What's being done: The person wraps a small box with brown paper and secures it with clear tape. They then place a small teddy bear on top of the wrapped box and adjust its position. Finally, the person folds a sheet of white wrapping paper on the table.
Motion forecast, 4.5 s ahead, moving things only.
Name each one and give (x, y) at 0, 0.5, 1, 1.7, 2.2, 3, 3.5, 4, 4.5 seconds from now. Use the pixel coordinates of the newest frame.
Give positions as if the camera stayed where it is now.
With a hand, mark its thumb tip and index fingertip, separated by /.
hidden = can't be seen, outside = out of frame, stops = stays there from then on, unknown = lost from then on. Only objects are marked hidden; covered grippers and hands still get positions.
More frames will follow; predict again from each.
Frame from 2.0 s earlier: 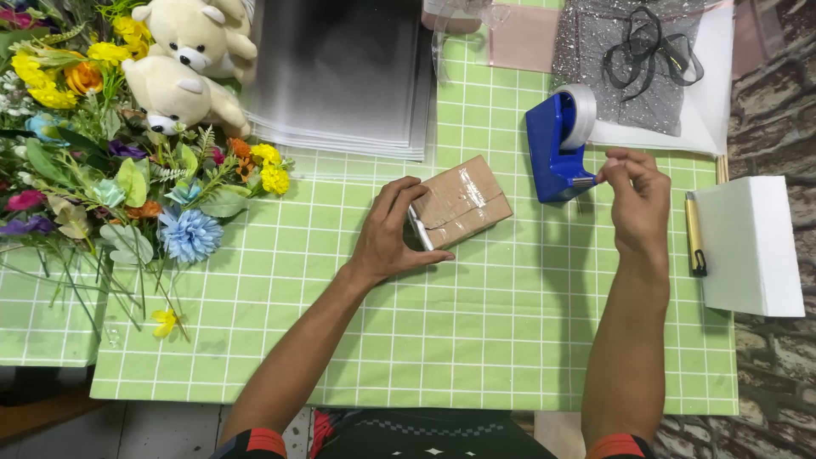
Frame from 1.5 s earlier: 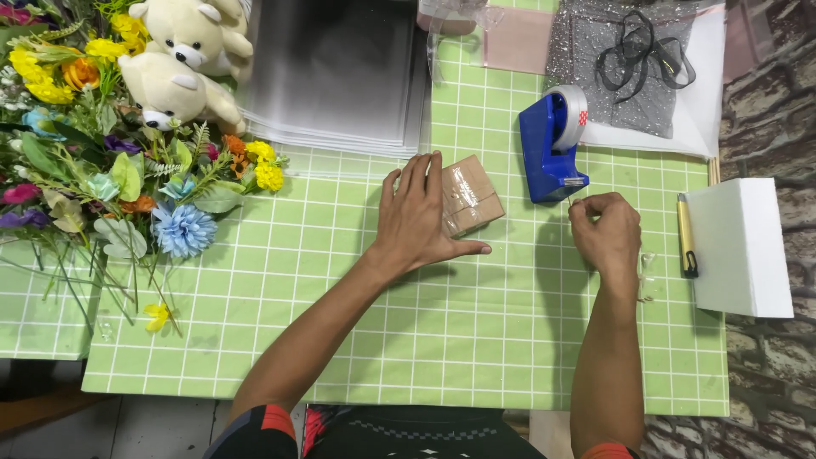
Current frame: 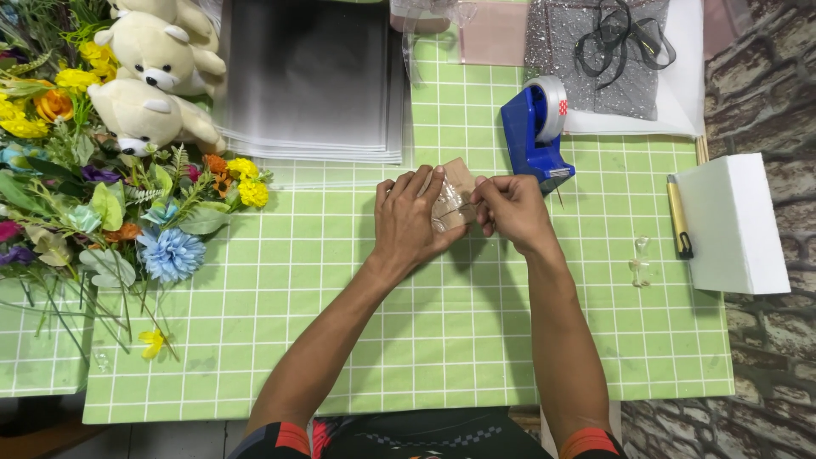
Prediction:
left hand: (467, 230)/(441, 173) (468, 227)/(442, 172) (471, 228)/(441, 173) (469, 228)/(442, 171) (470, 229)/(443, 172) (441, 247)/(410, 184) (438, 248)/(418, 192) (438, 246)/(427, 198) (444, 242)/(427, 196)
right hand: (475, 180)/(469, 203) (479, 202)/(501, 218) (451, 193)/(475, 211) (481, 220)/(473, 187) (472, 220)/(468, 207) (473, 221)/(473, 212) (553, 147)/(549, 153) (580, 158)/(565, 175) (548, 191)/(539, 215)

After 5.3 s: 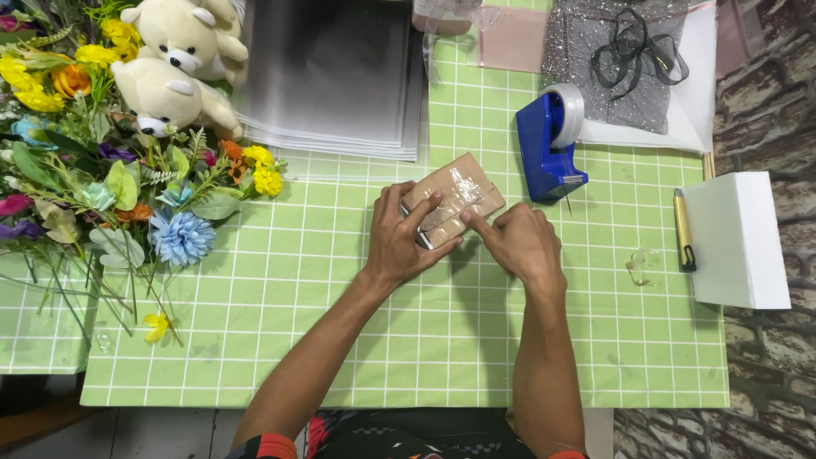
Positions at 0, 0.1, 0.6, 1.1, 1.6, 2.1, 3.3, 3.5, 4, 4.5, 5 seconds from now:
small box wrapped in brown paper: (451, 201) (453, 200) (451, 200) (452, 200) (453, 200) (452, 201) (452, 217) (453, 205) (459, 203) (468, 195) (476, 211)
left hand: (455, 239)/(438, 198) (456, 239)/(438, 198) (455, 242)/(439, 199) (456, 242)/(438, 199) (458, 242)/(440, 197) (458, 265)/(442, 191) (446, 263)/(446, 186) (416, 187)/(430, 167) (461, 211)/(426, 163) (441, 203)/(439, 166) (463, 246)/(441, 156)
right hand: (470, 213)/(495, 254) (497, 224)/(504, 227) (460, 244)/(457, 208) (454, 258)/(452, 203) (469, 226)/(470, 223) (468, 228)/(473, 221) (447, 264)/(473, 183) (440, 216)/(471, 169) (469, 182)/(471, 164) (466, 206)/(486, 162) (467, 240)/(503, 184)

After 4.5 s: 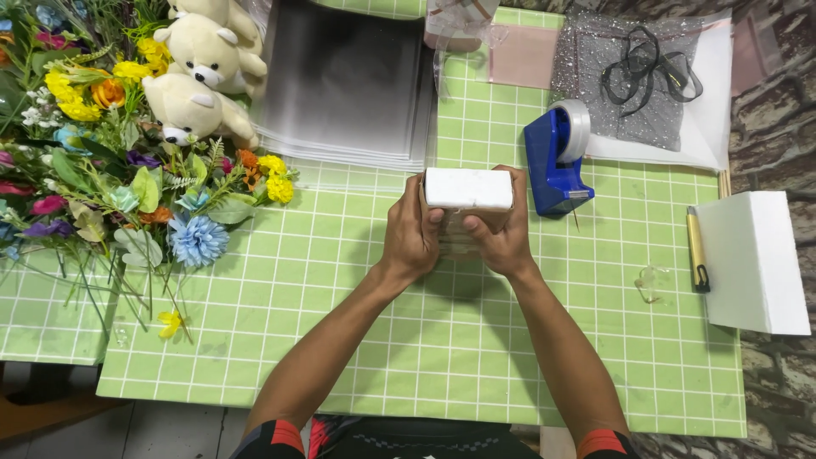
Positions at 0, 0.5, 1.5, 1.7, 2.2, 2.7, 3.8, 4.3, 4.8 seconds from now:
small box wrapped in brown paper: (468, 208) (474, 223) (461, 216) (456, 223) (445, 212) (449, 218) (433, 166) (437, 165) (446, 173)
left hand: (439, 214)/(441, 178) (459, 257)/(441, 169) (450, 212)/(444, 180) (422, 188)/(449, 174) (435, 181)/(427, 160) (432, 184)/(431, 162) (402, 170)/(371, 155) (412, 178)/(376, 160) (434, 194)/(382, 163)
right hand: (465, 218)/(487, 175) (466, 251)/(503, 197) (461, 217)/(480, 183) (464, 193)/(475, 172) (437, 230)/(478, 149) (430, 252)/(468, 157) (459, 197)/(455, 215) (446, 212)/(454, 213) (450, 206)/(460, 223)

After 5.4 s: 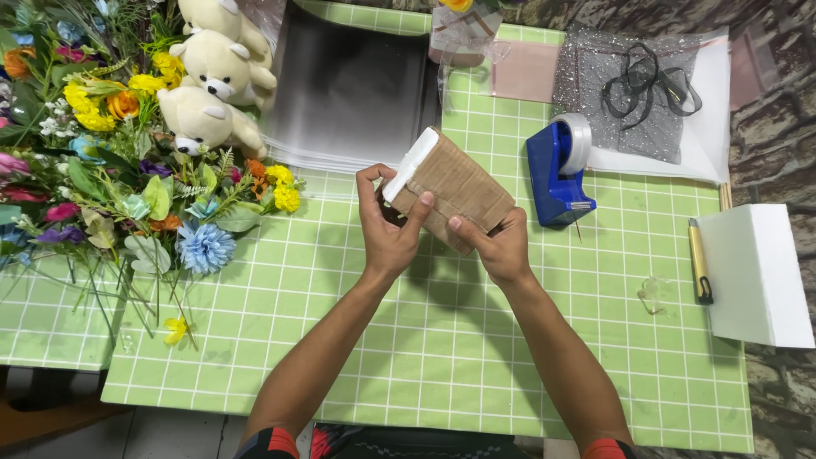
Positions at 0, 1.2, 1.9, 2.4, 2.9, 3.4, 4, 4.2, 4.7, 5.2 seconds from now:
small box wrapped in brown paper: (449, 189) (443, 204) (443, 204) (434, 206) (434, 207) (439, 207) (439, 208) (439, 208) (441, 206) (432, 213)
left hand: (425, 191)/(390, 175) (449, 251)/(402, 189) (444, 253)/(409, 190) (444, 253)/(408, 191) (444, 252)/(429, 211) (444, 251)/(429, 211) (445, 252)/(431, 212) (446, 251)/(430, 211) (444, 250)/(406, 189) (443, 251)/(382, 185)
right hand: (445, 211)/(458, 227) (598, 219)/(593, 239) (452, 218)/(441, 218) (438, 219)/(442, 198) (440, 222)/(457, 193) (446, 238)/(460, 203) (445, 242)/(450, 229) (447, 243)/(445, 234) (450, 247)/(438, 227) (451, 253)/(436, 207)

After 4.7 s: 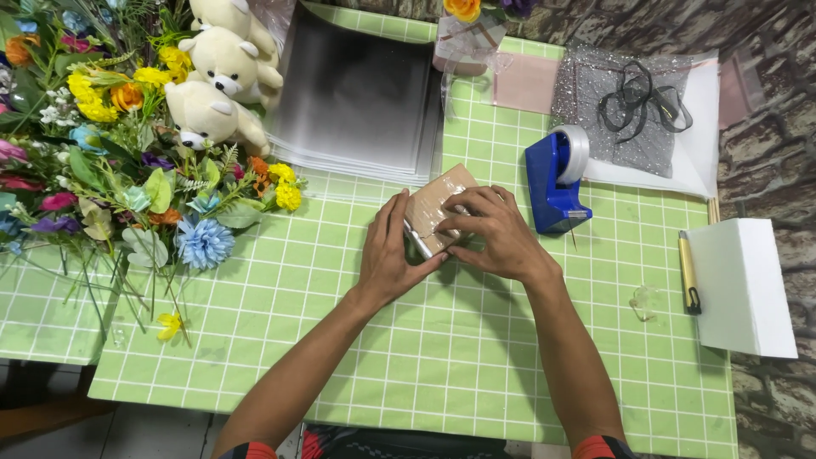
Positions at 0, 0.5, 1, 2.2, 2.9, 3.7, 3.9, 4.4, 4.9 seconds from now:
small box wrapped in brown paper: (444, 210) (435, 216) (435, 213) (379, 171) (410, 176) (443, 216) (448, 216) (481, 180) (502, 162)
left hand: (445, 254)/(410, 192) (444, 254)/(388, 186) (469, 265)/(401, 165) (380, 180)/(355, 154) (406, 178)/(388, 154) (443, 242)/(418, 187) (450, 244)/(428, 185) (470, 205)/(455, 151) (493, 188)/(472, 134)
right hand: (450, 250)/(440, 231) (452, 257)/(439, 211) (443, 259)/(448, 192) (439, 237)/(451, 196) (437, 323)/(457, 258) (495, 213)/(496, 207) (496, 207)/(490, 211) (517, 212)/(510, 212) (508, 212)/(502, 212)

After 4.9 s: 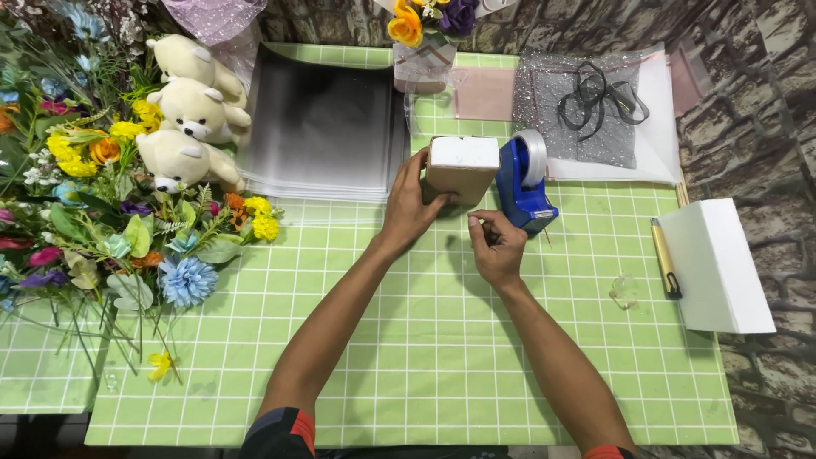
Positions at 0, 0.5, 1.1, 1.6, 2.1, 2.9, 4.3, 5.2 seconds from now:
small box wrapped in brown paper: (462, 171) (464, 175) (422, 227) (418, 230) (418, 230) (417, 230) (420, 221) (412, 239)
small cream teddy bear: (195, 66) (195, 66) (195, 66) (195, 66) (195, 66) (192, 73) (247, 107) (431, 185)
left hand: (456, 197)/(430, 148) (450, 195)/(434, 146) (221, 158)/(230, 168) (155, 78)/(143, 42) (175, 77)/(141, 28) (196, 84)/(166, 45) (144, 27)/(232, 38) (403, 272)/(398, 157)
right hand: (474, 218)/(468, 218) (481, 215)/(503, 197) (423, 268)/(447, 202) (423, 275)/(440, 200) (419, 266)/(435, 199) (416, 268)/(432, 200) (422, 264)/(438, 199) (429, 210)/(447, 163)

